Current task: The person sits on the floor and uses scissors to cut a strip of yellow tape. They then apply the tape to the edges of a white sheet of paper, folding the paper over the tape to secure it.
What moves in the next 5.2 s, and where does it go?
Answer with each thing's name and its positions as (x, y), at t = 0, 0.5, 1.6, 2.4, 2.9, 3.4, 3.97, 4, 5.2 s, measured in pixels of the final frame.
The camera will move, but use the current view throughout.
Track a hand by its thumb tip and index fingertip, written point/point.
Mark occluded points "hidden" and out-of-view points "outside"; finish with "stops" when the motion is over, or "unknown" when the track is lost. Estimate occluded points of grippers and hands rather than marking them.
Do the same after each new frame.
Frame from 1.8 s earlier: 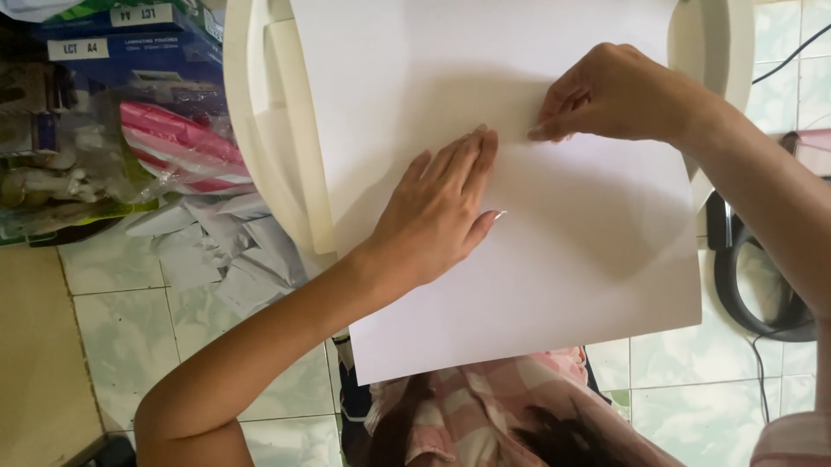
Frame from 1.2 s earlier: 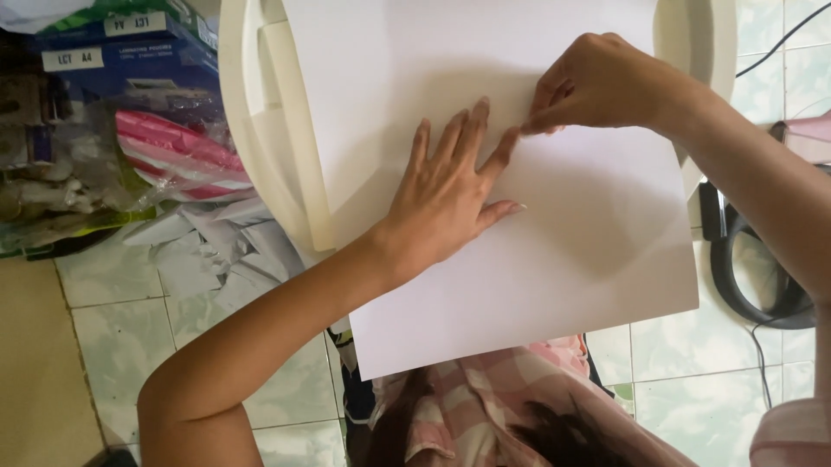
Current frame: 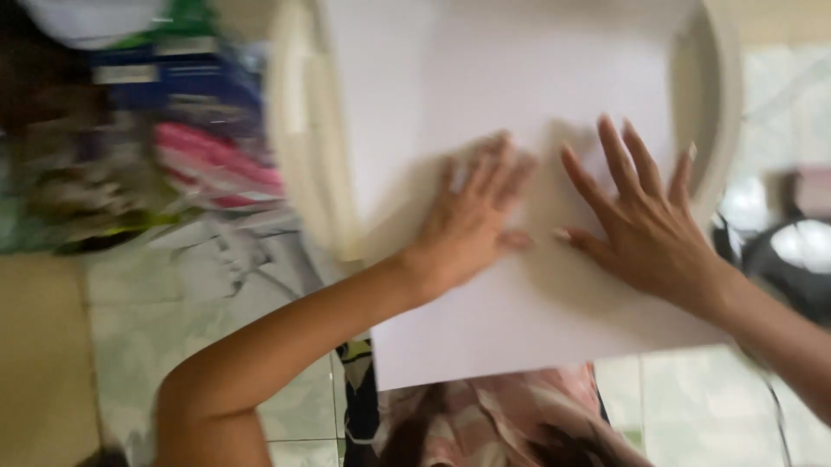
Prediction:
large white paper sheet: (517, 162) (515, 150) (474, 173) stops
clear tape piece: hidden hidden (653, 181) (645, 171) (644, 169) (638, 170) (629, 171) (629, 171) hidden
left hand: (535, 238)/(530, 159) (249, 52)/(246, 79) (621, 188)/(641, 173) (618, 205)/(628, 171) (617, 203)/(626, 168) (617, 209)/(623, 171) (631, 232)/(607, 171) (633, 232)/(606, 171) (629, 259)/(627, 168)
right hand: (567, 236)/(573, 155) (540, 243)/(545, 155) (742, 205)/(753, 169) (676, 221)/(677, 176) (668, 224)/(659, 179) (639, 221)/(637, 180) (626, 225)/(637, 177) (625, 226)/(636, 176) (664, 197)/(673, 149)

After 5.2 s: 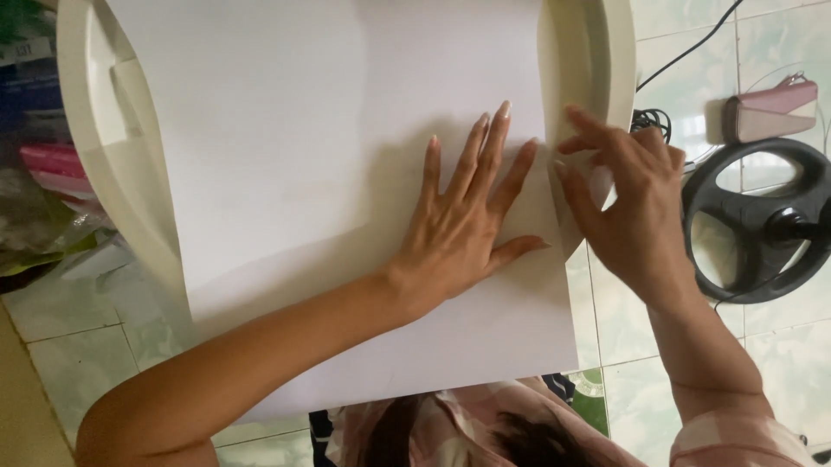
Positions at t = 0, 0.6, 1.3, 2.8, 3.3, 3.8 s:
large white paper sheet: (361, 175) (361, 175) (361, 175) outside (435, 96) (491, 158)
left hand: (545, 239)/(528, 142) (534, 231)/(499, 135) (515, 234)/(496, 134) (324, 19)/(442, 58) outside (362, 155)/(350, 74)
right hand: (565, 172)/(564, 120) (530, 207)/(526, 165) (557, 181)/(553, 130) outside (662, 151)/(691, 142) (724, 135)/(704, 117)

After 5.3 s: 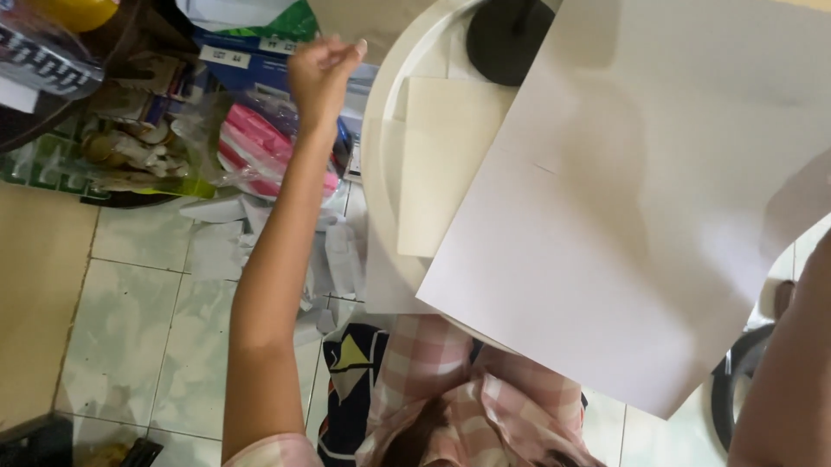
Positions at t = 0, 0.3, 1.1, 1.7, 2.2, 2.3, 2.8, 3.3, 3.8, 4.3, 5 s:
clear tape piece: (365, 47) (398, 57) (539, 156) (533, 170) (532, 167) (531, 167) (537, 175) (537, 175) (537, 175) hidden hidden
left hand: (364, 54)/(358, 54) (395, 60)/(391, 68) (534, 173)/(525, 125) (495, 155)/(536, 134) (499, 171)/(534, 149) (498, 175)/(530, 155) (494, 184)/(518, 161) (490, 179)/(521, 162) (548, 239)/(528, 161) (551, 243)/(538, 160) (388, 51)/(372, 67)

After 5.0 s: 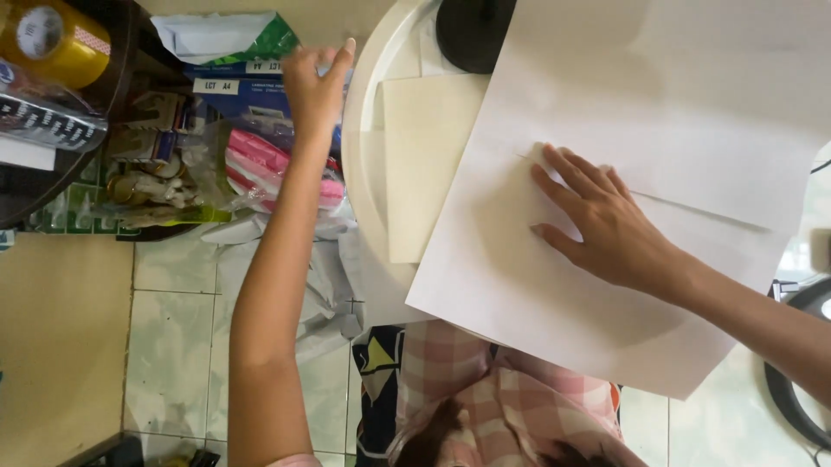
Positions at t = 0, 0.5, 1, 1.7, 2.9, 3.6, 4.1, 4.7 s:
clear tape piece: hidden (348, 41) (378, 43) (562, 158) (557, 177) (571, 184) (573, 183) hidden
left hand: (352, 49)/(341, 66) (346, 47)/(337, 53) (376, 52)/(371, 56) (525, 169)/(548, 159) (526, 220)/(525, 147) (554, 238)/(564, 170) (554, 238)/(562, 169) (494, 177)/(483, 111)
right hand: (541, 229)/(535, 170) (539, 231)/(532, 172) (550, 227)/(537, 176) (579, 172)/(581, 175) (589, 181)/(592, 189) (591, 187)/(597, 191) (589, 185)/(626, 180) (567, 260)/(579, 183)

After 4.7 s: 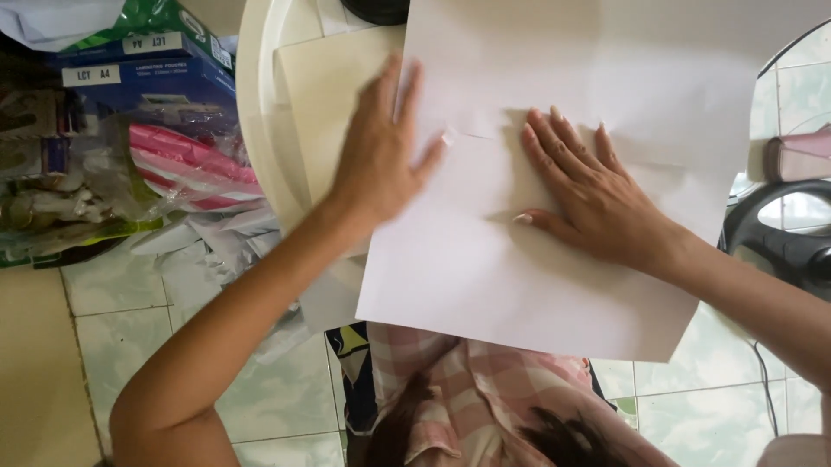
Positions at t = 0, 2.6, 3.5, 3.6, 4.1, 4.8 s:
clear tape piece: hidden hidden (546, 134) (539, 148) (523, 152) (533, 154)
right hand: (526, 217)/(529, 130) (517, 202)/(513, 113) (566, 140)/(567, 137) (562, 150)/(564, 149) (556, 154)/(559, 154) (556, 154)/(554, 152)

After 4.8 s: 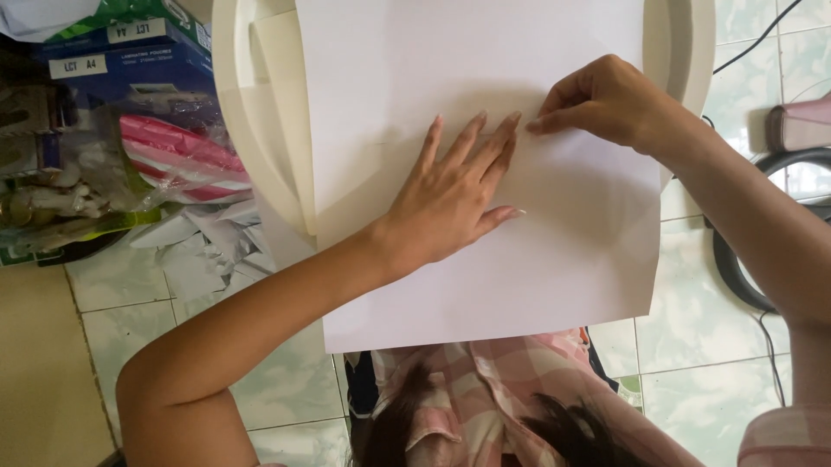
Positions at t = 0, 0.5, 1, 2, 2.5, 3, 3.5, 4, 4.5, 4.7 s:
clear tape piece: hidden hidden hidden outside outside (455, 66) (594, 165) (586, 151) stops
left hand: (518, 207)/(508, 136) (516, 214)/(510, 134) (508, 216)/(515, 129) outside unknown
right hand: (544, 129)/(543, 127) (539, 133)/(558, 121) (527, 196)/(527, 115) (529, 224)/(544, 138) (538, 217)/(551, 138) (598, 185)/(617, 103) (652, 166)/(664, 119) (629, 175)/(624, 140) (628, 187)/(613, 144) (626, 192)/(604, 150)

